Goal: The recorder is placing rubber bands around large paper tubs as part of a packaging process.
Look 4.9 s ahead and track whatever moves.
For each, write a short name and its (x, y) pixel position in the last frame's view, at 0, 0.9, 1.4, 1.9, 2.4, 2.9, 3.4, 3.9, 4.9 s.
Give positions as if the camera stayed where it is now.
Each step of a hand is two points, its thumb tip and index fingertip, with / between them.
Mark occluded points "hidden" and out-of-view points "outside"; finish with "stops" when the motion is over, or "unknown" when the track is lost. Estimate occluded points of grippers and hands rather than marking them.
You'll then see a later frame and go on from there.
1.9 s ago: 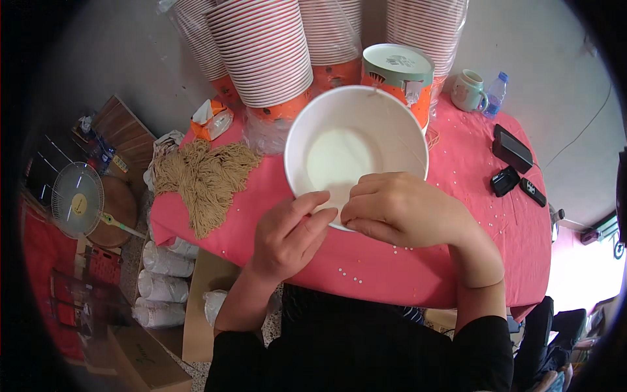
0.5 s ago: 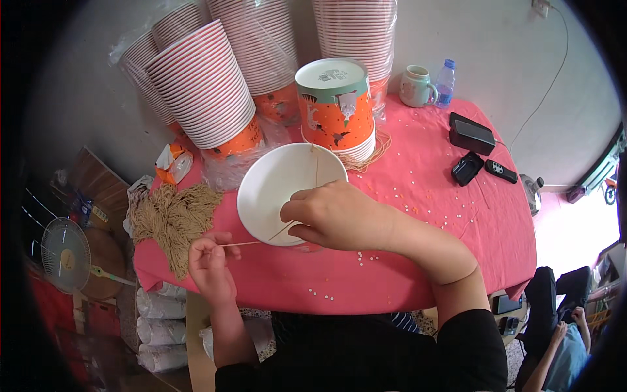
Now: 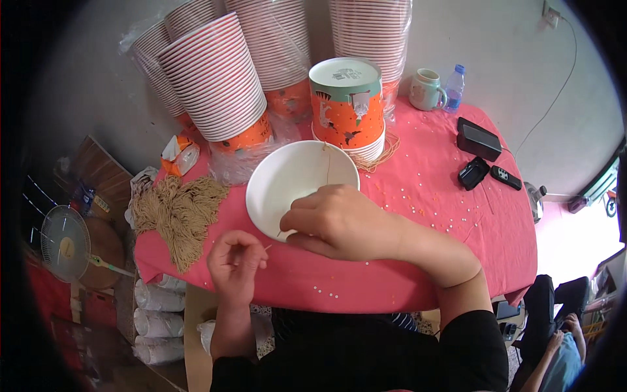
tan string: (273, 242) (327, 172) (296, 223) (300, 222) (290, 219) (287, 220) (289, 222) (283, 234) (285, 236)
left hand: (256, 245)/(251, 242) (283, 261)/(268, 230) (257, 215)/(257, 212) (291, 230)/(291, 219) (278, 227)/(283, 223) (280, 228)/(282, 222) (278, 234)/(275, 227) (278, 237)/(277, 231) (282, 239)/(275, 235)
right hand: (301, 240)/(292, 228) (292, 259)/(288, 246) (332, 213)/(315, 202) (311, 222)/(304, 215) (306, 212)/(301, 201) (304, 225)/(299, 217) (301, 216)/(303, 209) (291, 231)/(292, 226) (289, 237)/(290, 232)

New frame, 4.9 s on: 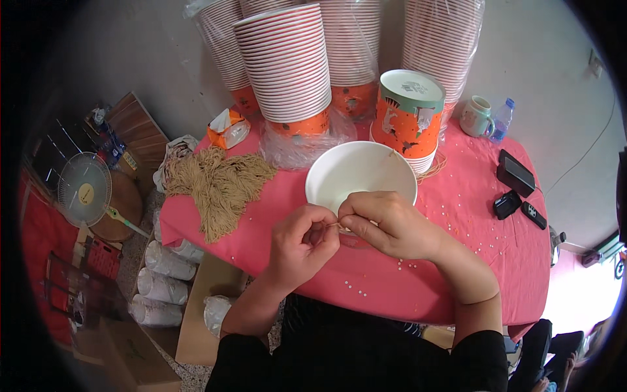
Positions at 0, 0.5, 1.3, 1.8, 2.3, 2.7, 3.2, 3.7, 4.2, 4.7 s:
tan string: (340, 224) (341, 226) (334, 228) (334, 228) (340, 221) (341, 217) (345, 217) (343, 216) (346, 221) (353, 219)
left hand: (334, 227)/(330, 222) (337, 226)/(333, 221) (323, 227)/(325, 224) (325, 226)/(326, 222) (331, 227)/(331, 221) (332, 225)/(334, 217) (337, 226)/(337, 216) (335, 221)/(335, 215) (335, 223)/(333, 222) (348, 225)/(343, 218)
right hand: (346, 226)/(346, 221) (348, 225)/(354, 226) (343, 228)/(344, 227) (343, 234)/(343, 225) (352, 226)/(354, 217) (358, 222)/(358, 212) (360, 223)/(359, 213) (360, 222)/(361, 211) (365, 219)/(367, 209) (366, 221)/(367, 216)

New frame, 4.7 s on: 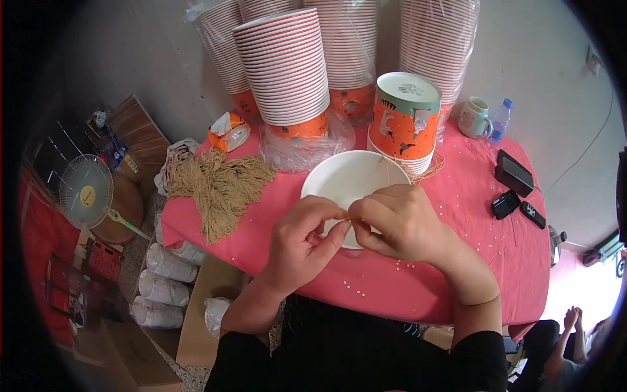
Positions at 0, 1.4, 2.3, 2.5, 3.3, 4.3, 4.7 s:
orange printed paper tub: (355, 188) (356, 191) (359, 194) (355, 197) (358, 202) (359, 201) (341, 201)
tan string: (349, 219) (332, 233) (332, 232) (338, 224) (357, 205) (356, 208) (327, 206)
left hand: (344, 225)/(340, 217) (337, 239)/(334, 229) (328, 237)/(322, 232) (324, 236)/(319, 233) (319, 237)/(318, 227) (324, 242)/(322, 227) (284, 216)/(275, 200)
right hand: (362, 221)/(363, 215) (350, 247)/(354, 231) (357, 240)/(349, 226) (368, 225)/(360, 211) (394, 179)/(400, 172) (396, 182)/(403, 176) (388, 230)/(391, 213)

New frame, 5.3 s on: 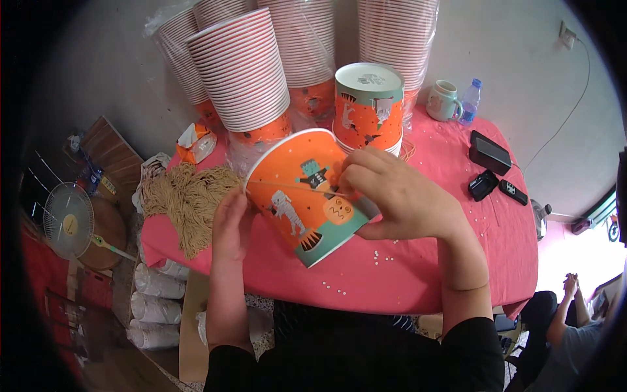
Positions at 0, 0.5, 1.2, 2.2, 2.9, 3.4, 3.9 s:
orange printed paper tub: (309, 196) (373, 116) (366, 65) (373, 115) stops
left hand: (243, 196)/(250, 186) (304, 127)/(305, 117) (329, 106)/(334, 100) (335, 125)/(341, 120) (316, 178)/(318, 170) (328, 195)/(328, 185) (331, 198)/(331, 187)
right hand: (363, 217)/(352, 190) (430, 78)/(426, 83) (416, 23)/(427, 49) (403, 75)/(407, 101) (421, 143)/(428, 137) (357, 119)/(367, 116) (234, 20)/(240, 19)

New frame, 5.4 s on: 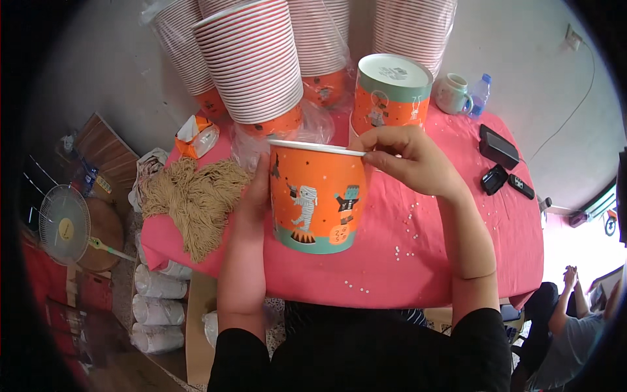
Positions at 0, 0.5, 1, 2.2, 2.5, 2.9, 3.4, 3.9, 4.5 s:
orange printed paper tub: (317, 196) (319, 187) (324, 177) (325, 175) (328, 173) (330, 173) (343, 195) (355, 209) (355, 210)
left hand: (251, 151)/(293, 144) (280, 163)/(277, 128) (315, 190)/(274, 125) (317, 192)/(273, 126) (319, 197)/(274, 125) (317, 208)/(274, 128) (308, 224)/(291, 136) unknown
right hand: (364, 157)/(354, 154) (372, 176)/(366, 166) (361, 199)/(353, 189) (352, 204)/(357, 196) (354, 210)/(357, 197) (371, 217)/(361, 201) (405, 153)/(405, 150) (379, 161)/(375, 155) (377, 159)/(370, 154)

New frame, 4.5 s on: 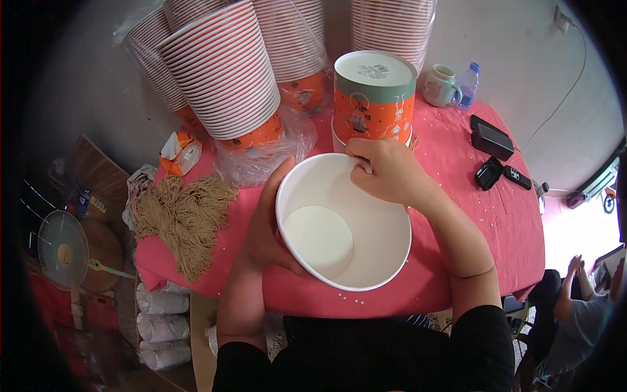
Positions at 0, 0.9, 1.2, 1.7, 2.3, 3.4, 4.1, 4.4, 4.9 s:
right hand: (363, 166)/(355, 160) (364, 170)/(366, 168) (364, 168)/(362, 165) (363, 170)/(361, 163) (364, 171)/(361, 166) (362, 170)/(357, 165) (362, 170)/(365, 170) stops

